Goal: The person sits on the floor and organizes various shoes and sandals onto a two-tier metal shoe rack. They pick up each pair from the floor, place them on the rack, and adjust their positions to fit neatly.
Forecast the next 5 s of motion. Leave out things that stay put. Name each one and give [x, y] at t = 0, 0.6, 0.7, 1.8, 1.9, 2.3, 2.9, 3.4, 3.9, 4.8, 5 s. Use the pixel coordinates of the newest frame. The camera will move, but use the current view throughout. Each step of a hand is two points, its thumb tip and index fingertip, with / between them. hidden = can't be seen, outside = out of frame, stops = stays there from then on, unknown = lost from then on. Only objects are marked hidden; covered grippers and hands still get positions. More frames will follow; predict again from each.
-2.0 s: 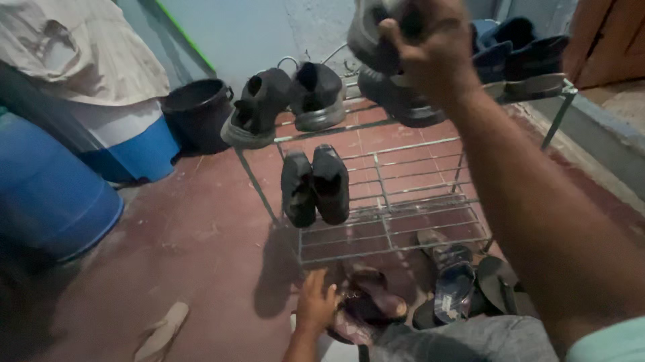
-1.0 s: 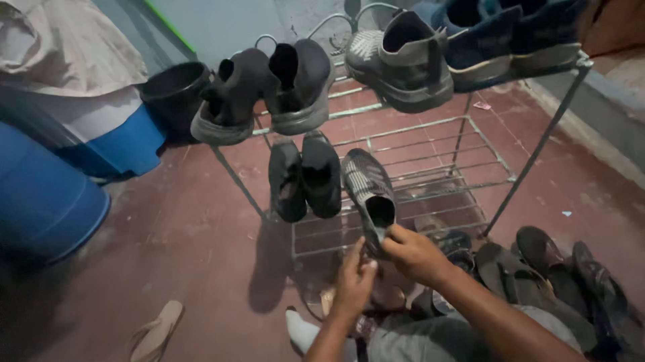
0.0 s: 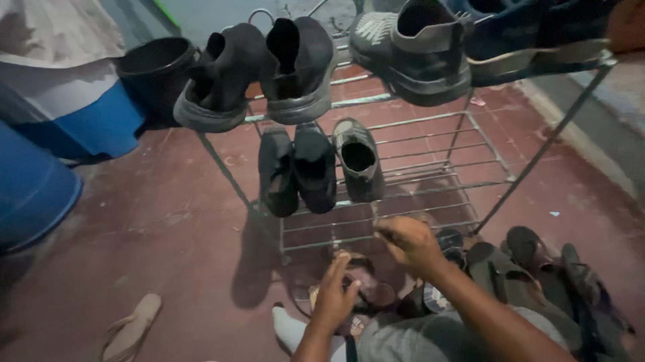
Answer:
grey knit sneaker: [411, 52] [389, 50] [409, 70] [409, 143] [401, 151] stops
black sneaker with grey sole: [298, 70] [298, 70] [298, 70] [298, 70] [298, 70] [286, 60] [321, 155] [364, 283] [315, 246] [283, 235] [283, 235]
left hand: [357, 282]/[345, 256] [381, 231]/[365, 198] [378, 217]/[365, 184] [386, 224]/[371, 193] [366, 214]/[345, 184] [291, 148]/[281, 126] [268, 195]/[306, 168] [339, 311]/[347, 291] [302, 271]/[307, 267] [281, 255]/[285, 249] [288, 251]/[289, 243]
right hand: [379, 236]/[378, 220] [409, 57]/[426, 44] [424, 96]/[449, 90] [407, 186]/[411, 165] [383, 196]/[388, 176] [302, 131]/[277, 57] [360, 253]/[339, 217] outside/[364, 311] [326, 283]/[319, 268] [307, 272]/[288, 265] [278, 239]/[264, 222]

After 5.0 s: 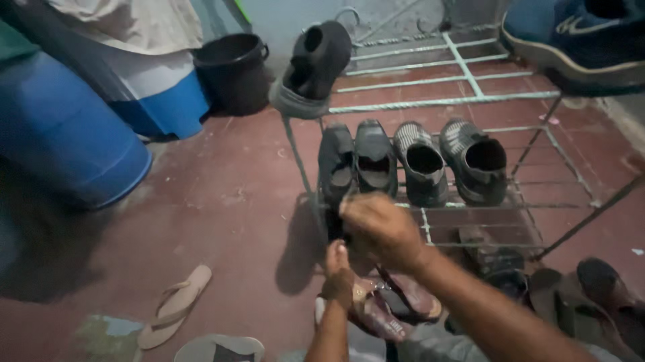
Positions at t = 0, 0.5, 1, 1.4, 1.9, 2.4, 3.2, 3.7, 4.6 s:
black sneaker with grey sole: [334, 223] [334, 223] [334, 223] [334, 223] [334, 223] [334, 223] [350, 235] [352, 231] [347, 228]
black sneaker with grey sole: [310, 69] [316, 62] [376, 267] [383, 280] [388, 278] [408, 300] [444, 260] [412, 264] [391, 232]
left hand: [341, 247]/[341, 239] [348, 253]/[343, 243] [338, 278]/[389, 261] [364, 288]/[383, 281] [367, 286]/[373, 280] [378, 288]/[386, 289] [366, 253]/[365, 249] [361, 254]/[357, 239] [362, 261]/[349, 229]
right hand: [352, 229]/[346, 210] [316, 113]/[302, 87] [413, 358]/[407, 336] [422, 330]/[417, 308] [430, 340]/[426, 309] outside/[436, 329] [451, 314]/[465, 303] [429, 328]/[439, 313] [383, 257]/[390, 239]

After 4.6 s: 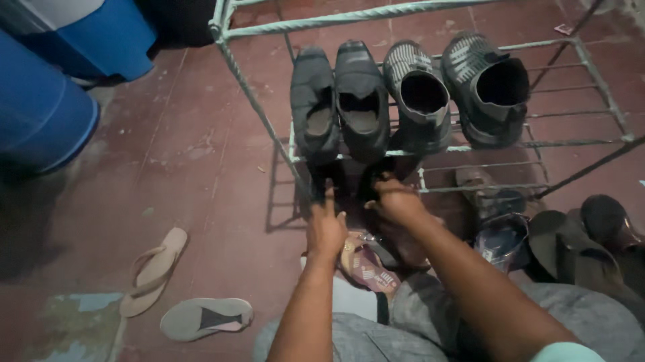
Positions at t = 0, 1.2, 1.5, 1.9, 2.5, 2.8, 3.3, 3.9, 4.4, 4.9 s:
olive flip-flop with tan strap: [574, 256] [574, 256] [574, 256] [574, 256] [574, 256] [574, 256] [574, 256] [571, 249] [494, 239] [409, 147]
left hand: [345, 213]/[329, 179] [339, 231]/[328, 214] [334, 249]/[334, 245] [348, 272]/[340, 256] [363, 259]/[346, 243] [371, 251]/[360, 235] [434, 278]/[423, 264] [426, 291]/[418, 276] [486, 286]/[470, 248] [403, 198]/[370, 154]
right hand: [368, 206]/[377, 185] [427, 267]/[424, 262] [433, 284]/[428, 272] [417, 264]/[423, 234] [465, 239]/[470, 214] [479, 262]/[500, 215] [470, 246]/[486, 209] [591, 262]/[603, 250] [526, 232]/[527, 221] [424, 286]/[437, 227]

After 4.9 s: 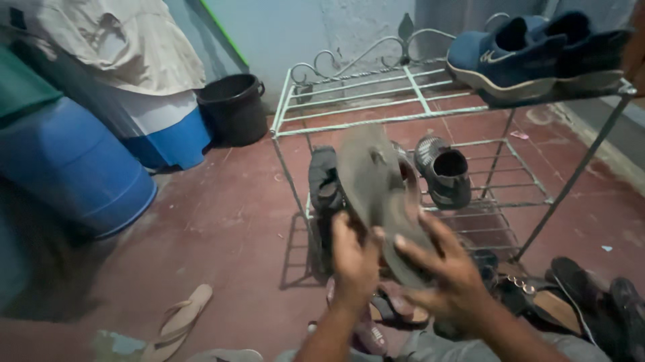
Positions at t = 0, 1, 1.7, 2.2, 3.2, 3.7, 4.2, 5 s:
olive flip-flop with tan strap: [383, 201] [321, 102] stops
olive flip-flop with tan strap: outside outside outside outside outside outside [641, 174] [360, 98]
black sandal with maroon strap: [579, 292] [579, 292] [611, 301] [628, 309] [601, 284] stops
navy patterned sandal: [627, 307] [627, 307] outside outside [605, 311] stops
left hand: [379, 227]/[362, 206] [385, 305]/[385, 288] [395, 321]/[391, 313] [392, 319]/[387, 317] [393, 318]/[387, 311] [394, 318]/[391, 307] [366, 231]/[353, 207] [330, 134]/[318, 122]
right hand: [399, 292]/[398, 243] [347, 173]/[337, 140] outside/[643, 330] outside outside outside [616, 242]/outside [353, 139]/[365, 115]

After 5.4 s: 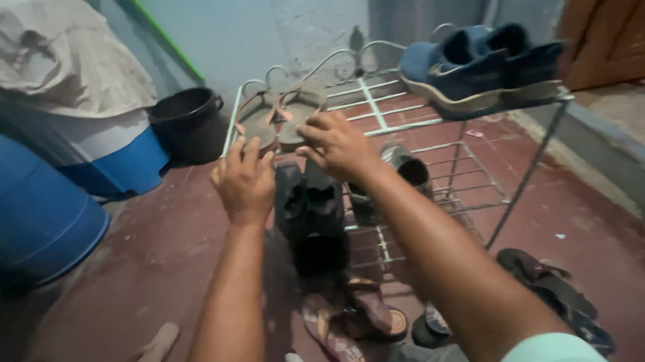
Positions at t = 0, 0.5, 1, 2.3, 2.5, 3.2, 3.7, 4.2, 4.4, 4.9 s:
blue sneaker: [453, 75] [453, 75] [472, 55] [382, 237] [382, 237] [382, 237] [382, 237] [372, 240] [371, 248] [377, 241]
blue sneaker: [524, 63] [524, 63] [524, 63] [524, 63] [524, 63] [533, 105] [474, 289] [414, 242] [410, 244] [405, 234]
left hand: [271, 156]/[257, 138] [292, 175]/[265, 140] [384, 222]/[371, 199] [390, 309]/[386, 296] [401, 302]/[389, 282] [479, 214]/[472, 193] [461, 303]/[463, 300] [397, 254]/[388, 240] [383, 259]/[378, 249] [386, 266]/[380, 239]
right hand: [299, 153]/[300, 130] [402, 112]/[409, 63] [470, 124]/[490, 92] [387, 272]/[379, 256] [447, 237]/[446, 223] [565, 201]/[585, 173] [510, 347]/[509, 324] [425, 255]/[420, 236] [423, 255]/[416, 235] [426, 256]/[416, 229]

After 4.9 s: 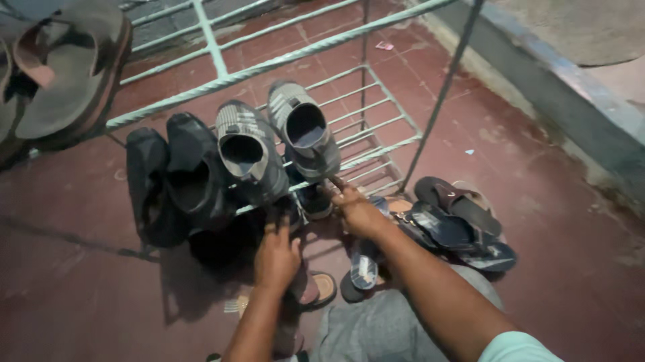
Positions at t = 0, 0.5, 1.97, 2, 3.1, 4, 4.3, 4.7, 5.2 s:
black sandal with maroon strap: [459, 205] [461, 202] [362, 200] [337, 197] [167, 91] stops
black sandal with maroon strap: [355, 287] [355, 287] [355, 287] [355, 287] [355, 287] [376, 270] [375, 264] [370, 268] [308, 335]
left hand: [297, 242]/[284, 213] [292, 303]/[289, 286] [295, 308]/[291, 290] [296, 308]/[290, 292] [300, 308]/[297, 292] [299, 314]/[294, 306] [301, 313]/[296, 303] [316, 291]/[328, 276] [286, 334]/[323, 300]
right hand: [340, 217]/[324, 189] [484, 204]/[494, 193] [419, 276]/[462, 212] [406, 271]/[450, 203] [414, 180]/[416, 169] [374, 288]/[380, 229] [381, 264]/[383, 237] [392, 267]/[376, 241] outside/[320, 342]

